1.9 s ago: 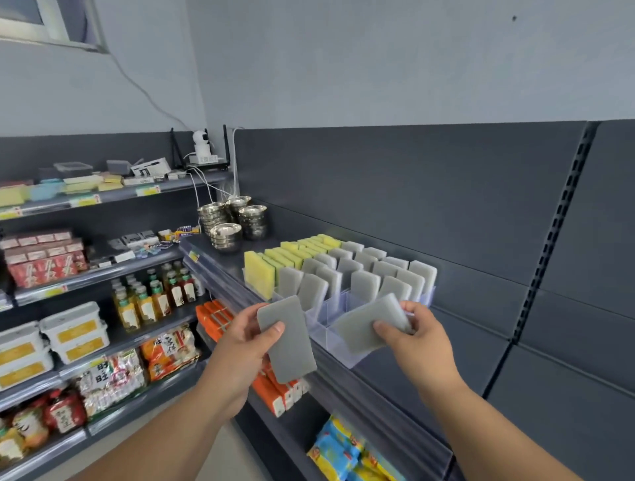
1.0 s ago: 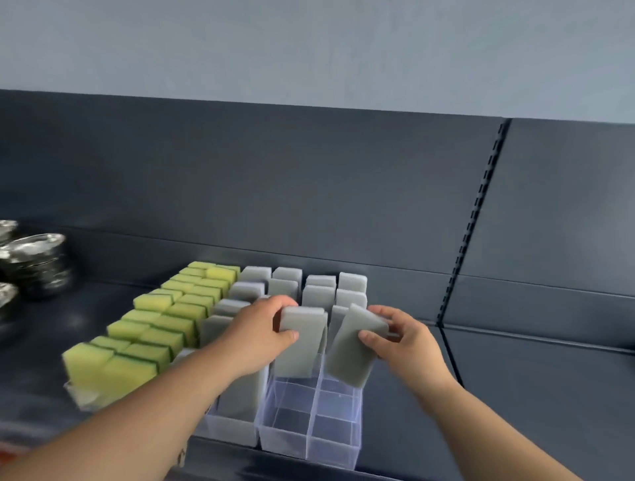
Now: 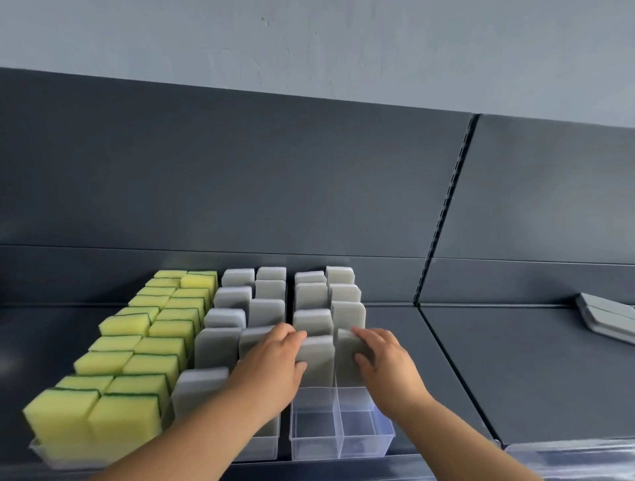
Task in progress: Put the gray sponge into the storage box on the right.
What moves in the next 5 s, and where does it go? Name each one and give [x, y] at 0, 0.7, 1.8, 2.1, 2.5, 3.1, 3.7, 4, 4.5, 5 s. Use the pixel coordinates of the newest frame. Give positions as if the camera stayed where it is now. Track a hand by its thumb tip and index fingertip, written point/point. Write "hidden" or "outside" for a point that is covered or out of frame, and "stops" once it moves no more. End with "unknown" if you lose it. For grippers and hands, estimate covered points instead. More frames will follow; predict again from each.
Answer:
gray sponge: [608, 323] [608, 323] [608, 323] [608, 323] [613, 328] [603, 337] [600, 347] [619, 352] [624, 420] outside
gray sponge: [609, 304] [609, 304] [609, 304] [609, 304] [609, 304] [607, 308] [632, 325] outside outside outside
left hand: [310, 350]/[309, 316] [357, 401]/[357, 358] outside outside outside/[619, 298] outside/[618, 317] outside/[615, 325] outside outside outside
right hand: [360, 351]/[353, 325] [448, 399]/[450, 361] outside outside outside outside/[622, 302] outside outside outside outside

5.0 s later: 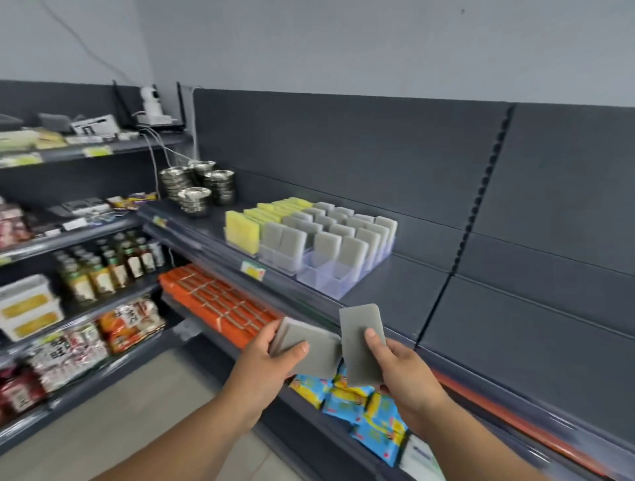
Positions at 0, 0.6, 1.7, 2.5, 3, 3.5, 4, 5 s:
gray sponge: [326, 249] [326, 249] [326, 249] [326, 249] [326, 249] [332, 241] [331, 241] [327, 230]
gray sponge: [351, 257] [351, 257] [351, 257] [351, 257] [351, 257] [354, 248] [353, 249] [334, 229]
gray sponge: [308, 348] [296, 256] [309, 245] [314, 254] stops
gray sponge: [362, 343] [365, 256] [329, 245] [325, 254] [326, 243] stops
left hand: [305, 348]/[300, 324] [292, 251]/[285, 246] [314, 240]/[329, 228] [309, 260]/[324, 244] [327, 233]/[335, 228] [330, 241]/[342, 232] [329, 243]/[343, 230] [273, 237]/[286, 225]
right hand: [364, 333]/[355, 350] [371, 250]/[365, 254] [342, 255]/[348, 231] [332, 264]/[339, 251] [355, 237]/[364, 229] [354, 251]/[352, 235] [350, 255]/[354, 239] [287, 242]/[291, 228]

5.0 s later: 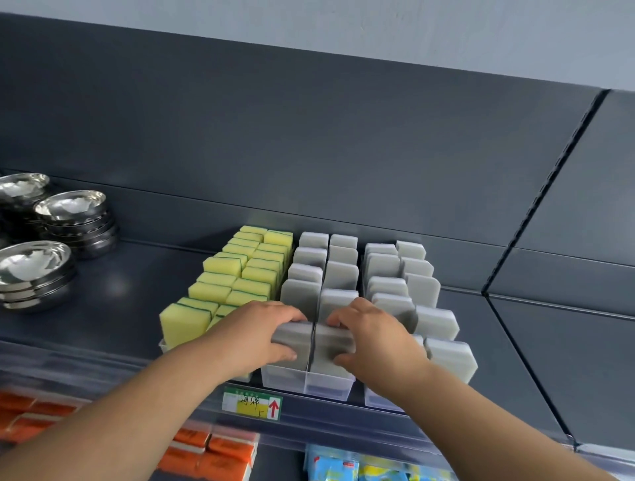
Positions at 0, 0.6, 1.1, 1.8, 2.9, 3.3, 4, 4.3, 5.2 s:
left hand: [301, 348]/[312, 315] [310, 318]/[309, 291] [304, 306]/[310, 278] [305, 309]/[309, 278] [303, 279]/[311, 263] [303, 281]/[310, 263] [301, 303]/[310, 278] [296, 304]/[308, 282] [405, 313]/[404, 290]
right hand: [334, 352]/[324, 317] [326, 312]/[333, 298] [336, 314]/[326, 286] [336, 312]/[333, 278] [344, 284]/[329, 263] [342, 285]/[328, 267] [334, 310]/[324, 282] [335, 311]/[326, 284] [430, 299]/[425, 269]

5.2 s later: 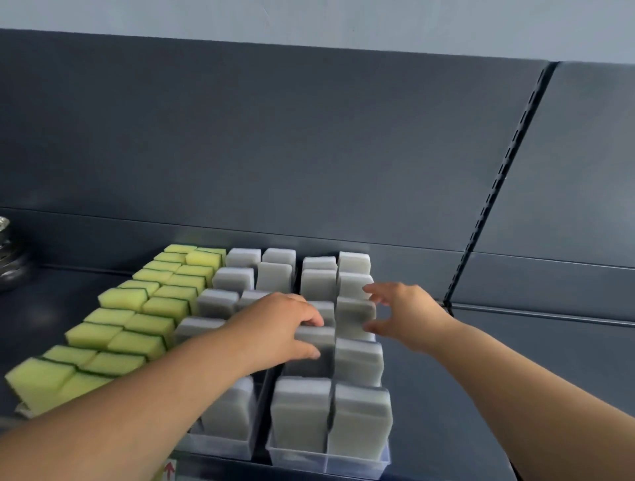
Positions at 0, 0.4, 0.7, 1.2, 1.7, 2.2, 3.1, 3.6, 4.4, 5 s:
left hand: [324, 348]/[328, 318] [320, 364]/[324, 334] [318, 366]/[323, 332] [316, 365]/[324, 330] [322, 284]/[322, 270] [321, 297]/[323, 276] [319, 268]/[320, 249] [314, 275]/[318, 261] [315, 267]/[321, 243] [319, 295]/[324, 282]
right hand: [363, 325]/[362, 287] [364, 337]/[351, 308] [362, 336]/[350, 305] [359, 375]/[350, 340] [374, 288]/[374, 277] [360, 296]/[351, 270] [358, 273]/[356, 250] [356, 276]/[357, 262] [358, 272]/[359, 253] [355, 299]/[349, 275]

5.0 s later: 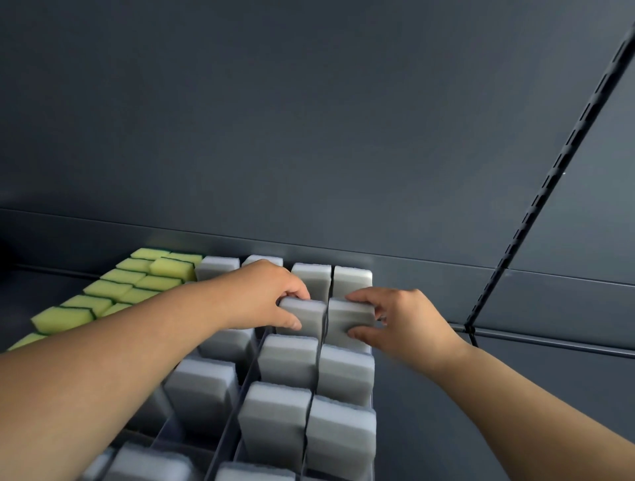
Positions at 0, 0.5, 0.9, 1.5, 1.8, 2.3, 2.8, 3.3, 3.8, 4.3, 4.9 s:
left hand: [302, 322]/[311, 303] [304, 320]/[311, 296] [305, 319]/[314, 281] [215, 274]/[223, 259] [205, 296]/[217, 273] [209, 297]/[224, 275] [207, 258]/[213, 256] [213, 271]/[221, 258] [213, 264]/[218, 255] [203, 250]/[212, 251] [301, 305]/[317, 272]
right hand: [348, 330]/[343, 297] [349, 328]/[345, 294] [350, 331]/[350, 284] [281, 293]/[279, 269] [254, 295]/[258, 276] [250, 304]/[255, 276] [241, 267]/[258, 257] [265, 277]/[267, 257] [269, 270]/[269, 254] [286, 252]/[281, 242] [348, 329]/[342, 293]

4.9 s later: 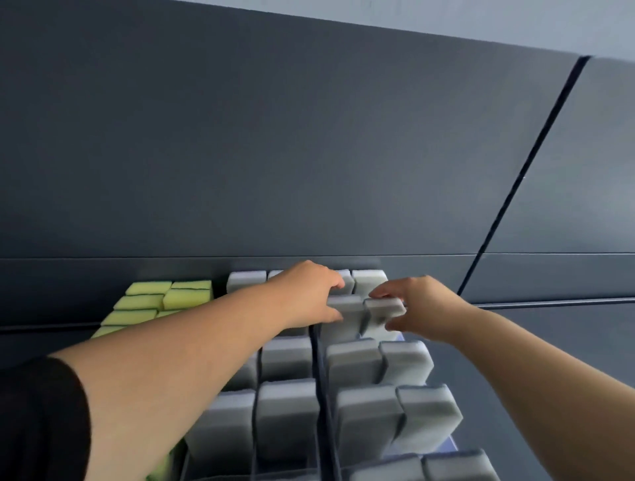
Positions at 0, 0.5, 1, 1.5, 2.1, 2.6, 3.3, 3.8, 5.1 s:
gray sponge: [367, 422] [367, 422] [367, 422] [371, 409] [369, 416] stops
left hand: [344, 312]/[345, 279] [338, 319]/[345, 291] [345, 307]/[346, 273] [379, 419]/[377, 371] [376, 435]/[375, 372] [204, 355]/[216, 326] [176, 355]/[193, 312] outside outside/[67, 419]
right hand: [386, 325]/[369, 294] [387, 313]/[365, 292] [407, 312]/[396, 277] [432, 429]/[407, 379] [438, 419]/[421, 373] [312, 360]/[297, 336] [247, 362]/[246, 313] outside outside/[99, 451]

